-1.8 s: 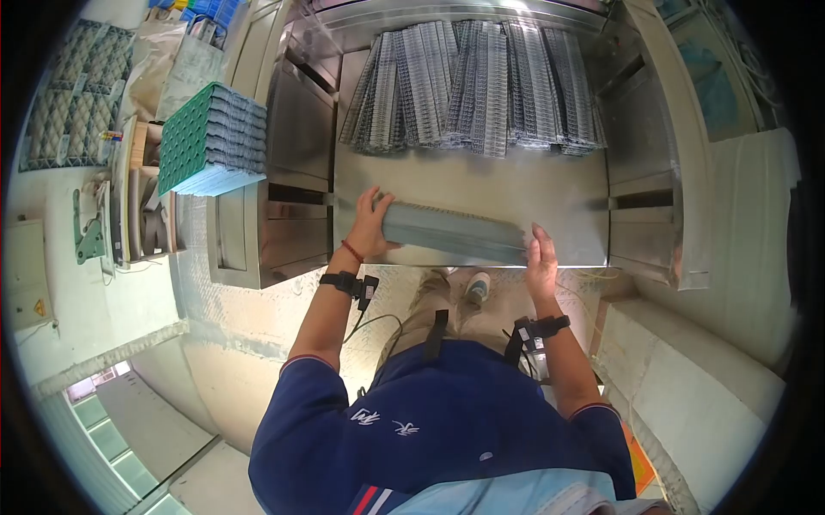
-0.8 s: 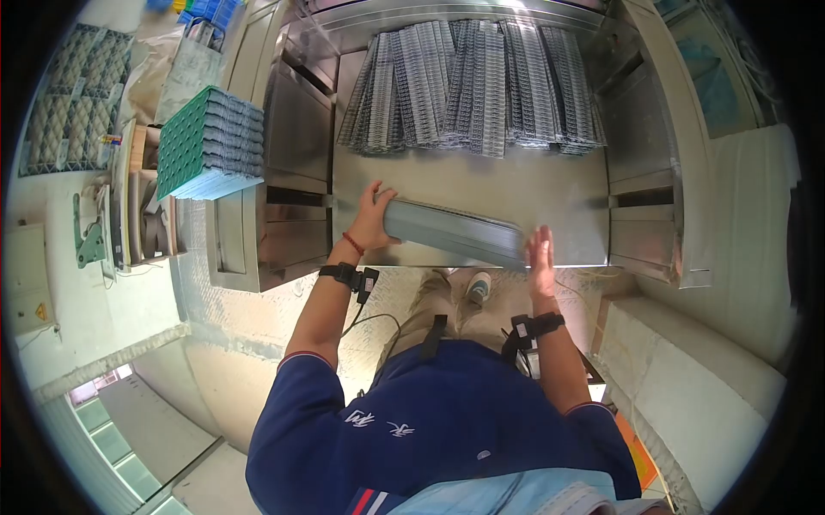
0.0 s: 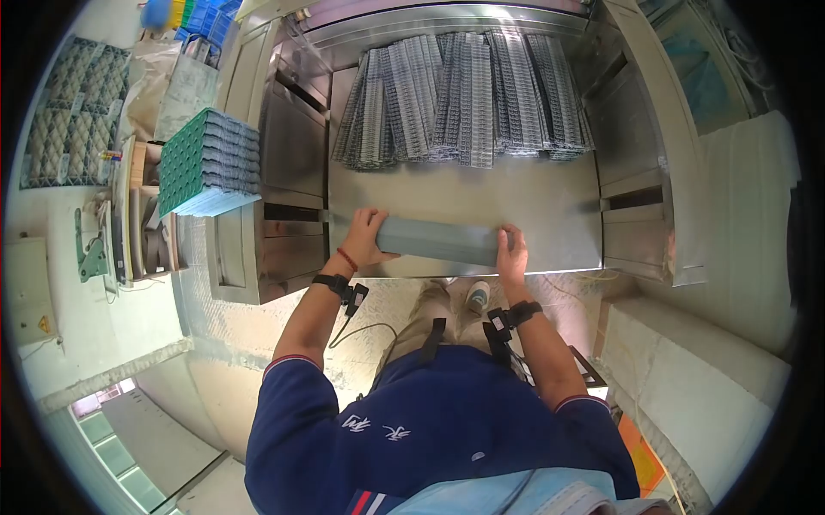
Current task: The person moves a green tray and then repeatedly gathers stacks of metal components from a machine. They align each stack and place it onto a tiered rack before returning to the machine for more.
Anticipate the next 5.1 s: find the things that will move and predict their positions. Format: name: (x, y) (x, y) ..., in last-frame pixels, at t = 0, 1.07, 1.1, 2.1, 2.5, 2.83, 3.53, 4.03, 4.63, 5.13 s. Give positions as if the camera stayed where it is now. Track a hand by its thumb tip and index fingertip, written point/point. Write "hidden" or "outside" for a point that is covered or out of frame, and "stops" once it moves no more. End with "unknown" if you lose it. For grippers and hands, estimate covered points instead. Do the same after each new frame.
stack of slotted metal strips: (438, 241) (490, 279) (498, 286) (446, 495) (445, 460) (447, 456) (449, 458) (444, 451) hidden hidden
left hand: (395, 253)/(389, 214) (451, 261)/(478, 228) (459, 264)/(490, 233) (534, 431)/(565, 440) (524, 430)/(553, 431) (522, 430)/(549, 430) (510, 422)/(531, 418) (519, 419)/(539, 414) (491, 265)/(493, 239) (383, 130)/(361, 124)
right hand: (500, 232)/(505, 227) (483, 304)/(509, 267) (488, 310)/(517, 275) (446, 503)/(450, 500) (449, 469)/(449, 465) (454, 466)/(451, 460) (456, 480)/(453, 465) (436, 468)/(438, 465) (571, 495)/(570, 488) (585, 303)/(583, 297)

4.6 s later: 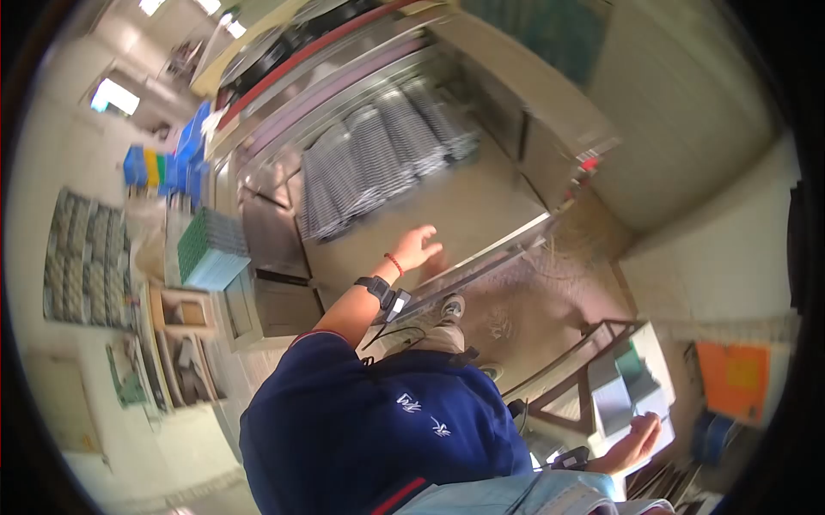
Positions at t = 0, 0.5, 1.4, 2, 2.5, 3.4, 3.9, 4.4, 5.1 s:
stack of slotted metal strips: hidden hidden (364, 157) (368, 156) (376, 180) (378, 200) (358, 202) (367, 213) (356, 219)
left hand: (439, 250)/(433, 231) (331, 199)/(316, 203) (368, 176)/(351, 188) (365, 169)/(367, 177) (370, 202)/(375, 202) (372, 232)/(379, 232) (353, 225)/(368, 224) (367, 231)/(375, 233) (361, 247)/(367, 248)
right hand: (652, 419)/(648, 414) (504, 218)/(505, 217) (390, 181)/(393, 187) (406, 170)/(405, 173) (414, 195)/(412, 196) (414, 217)/(412, 219) (378, 221)/(380, 222) (413, 182)/(427, 180) (397, 196)/(397, 198)

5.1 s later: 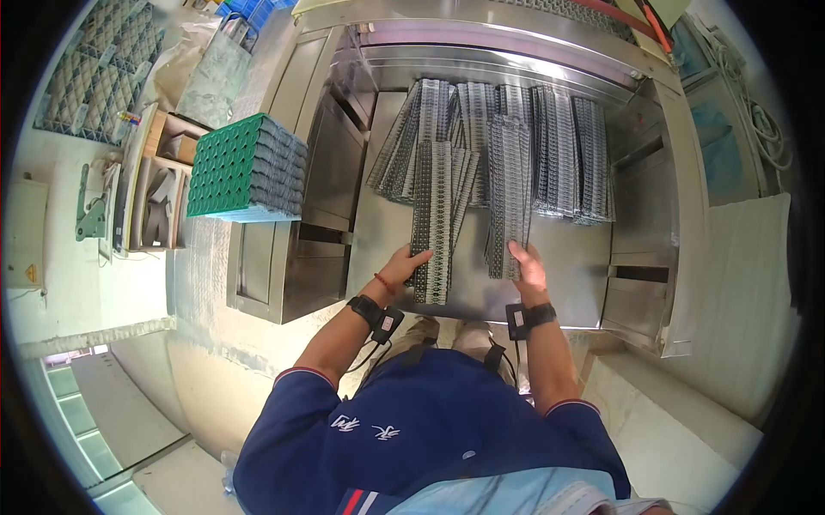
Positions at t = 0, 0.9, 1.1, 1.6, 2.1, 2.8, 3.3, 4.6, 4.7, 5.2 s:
stack of slotted metal strips: (445, 219) (440, 231) (440, 235) (459, 255) (447, 259) (469, 266) (462, 266) (494, 430) (481, 461) (423, 482)
left hand: (431, 252)/(433, 250) (445, 262)/(449, 258) (442, 275)/(445, 271) (473, 301)/(470, 302) (406, 262)/(401, 224) (420, 265)/(423, 229) (421, 263)/(422, 233) (510, 424)/(557, 440) (504, 429)/(547, 445) (461, 431)/(495, 439)
right hand: (511, 244)/(503, 233) (460, 263)/(461, 251) (445, 283)/(441, 261) (490, 298)/(494, 267) (498, 292)/(493, 263) (525, 283)/(535, 273) (515, 285)/(530, 271) (467, 478)/(486, 479) (455, 502)/(470, 501) (419, 505)/(423, 502)

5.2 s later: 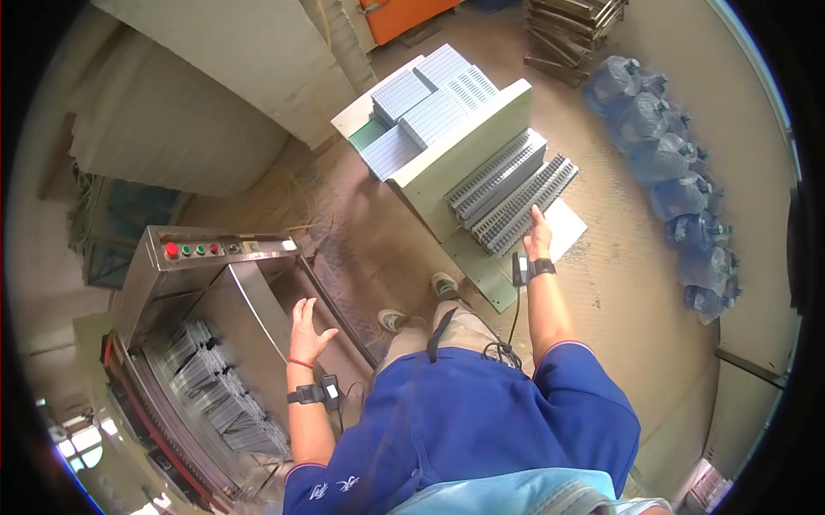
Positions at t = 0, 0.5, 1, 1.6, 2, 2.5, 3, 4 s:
stack of slotted metal strips: (526, 205) (518, 205) (518, 203) (517, 184) (517, 184) hidden hidden hidden
left hand: (335, 333)/(313, 299) (341, 337)/(320, 310) (334, 357)/(316, 340) (314, 353)/(298, 342) (262, 365)/(257, 363) (255, 379)/(261, 376) (248, 381)/(260, 380) (239, 359)/(244, 357)
right hand: (534, 207)/(531, 201) (514, 197)/(516, 200) (541, 198)/(524, 197) (552, 172)/(550, 176) (417, 143)/(418, 138) (201, 324)/(202, 305) (187, 329)/(198, 319) (203, 353)/(209, 343)

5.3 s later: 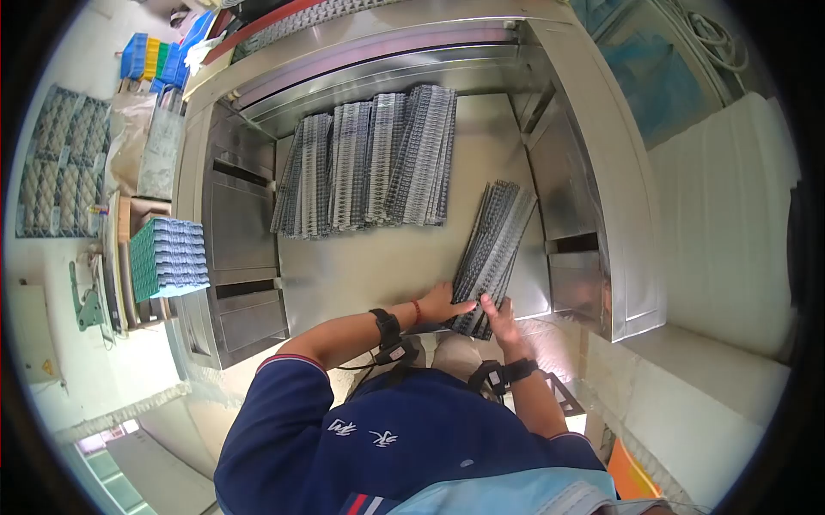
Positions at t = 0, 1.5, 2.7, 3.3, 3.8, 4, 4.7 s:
thick stack of slotted metal strips: (494, 257) (405, 310) (380, 291) (399, 284) (395, 284) (386, 283) (401, 299)
left hand: (467, 306)/(458, 288) (420, 392)/(441, 367) (347, 312)/(331, 261) (349, 309)/(337, 251) (336, 265)/(332, 253) (336, 264)/(332, 254) (351, 268)/(349, 255)
right hand: (481, 297)/(500, 294) (427, 364)/(436, 319) (436, 323)/(421, 267) (456, 283)/(472, 263) (454, 279)/(469, 265) (419, 291)/(454, 252) (403, 333)/(410, 288)

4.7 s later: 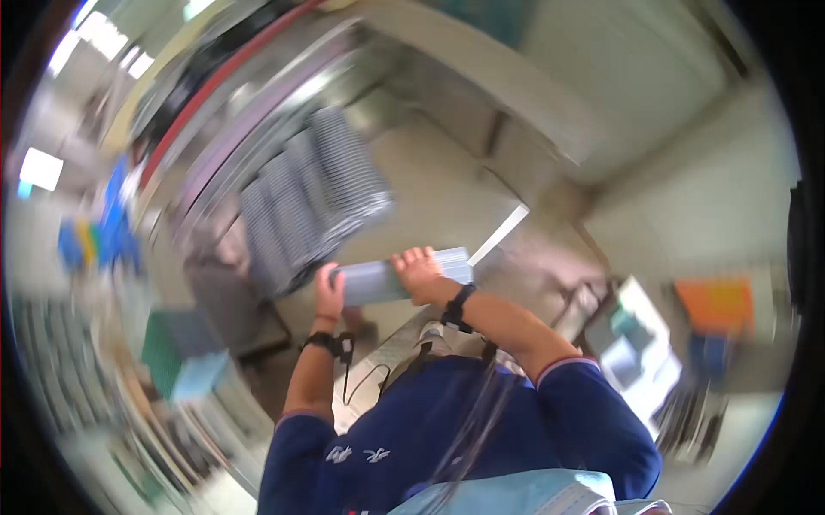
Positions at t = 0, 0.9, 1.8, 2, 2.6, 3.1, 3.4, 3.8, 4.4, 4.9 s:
thick stack of slotted metal strips: (401, 277) (506, 428) (568, 495) (597, 470) (610, 441) (612, 443) (625, 447) hidden hidden hidden
left hand: (343, 274)/(336, 265) (517, 372)/(519, 358) (531, 402)/(530, 390) (522, 391)/(521, 379) (488, 376)/(484, 367) (496, 371)/(492, 362) (481, 358)/(478, 349) (444, 303)/(441, 298) (351, 193)/(339, 201) (370, 198)/(346, 196)
right hand: (419, 299)/(399, 257) (499, 453)/(526, 430) (564, 507)/(565, 495) (597, 478)/(598, 469) (618, 439)/(613, 435) (624, 441)/(605, 442) (638, 449)/(639, 445) (629, 407)/(628, 400) (447, 212)/(449, 211) (363, 178)/(366, 172)

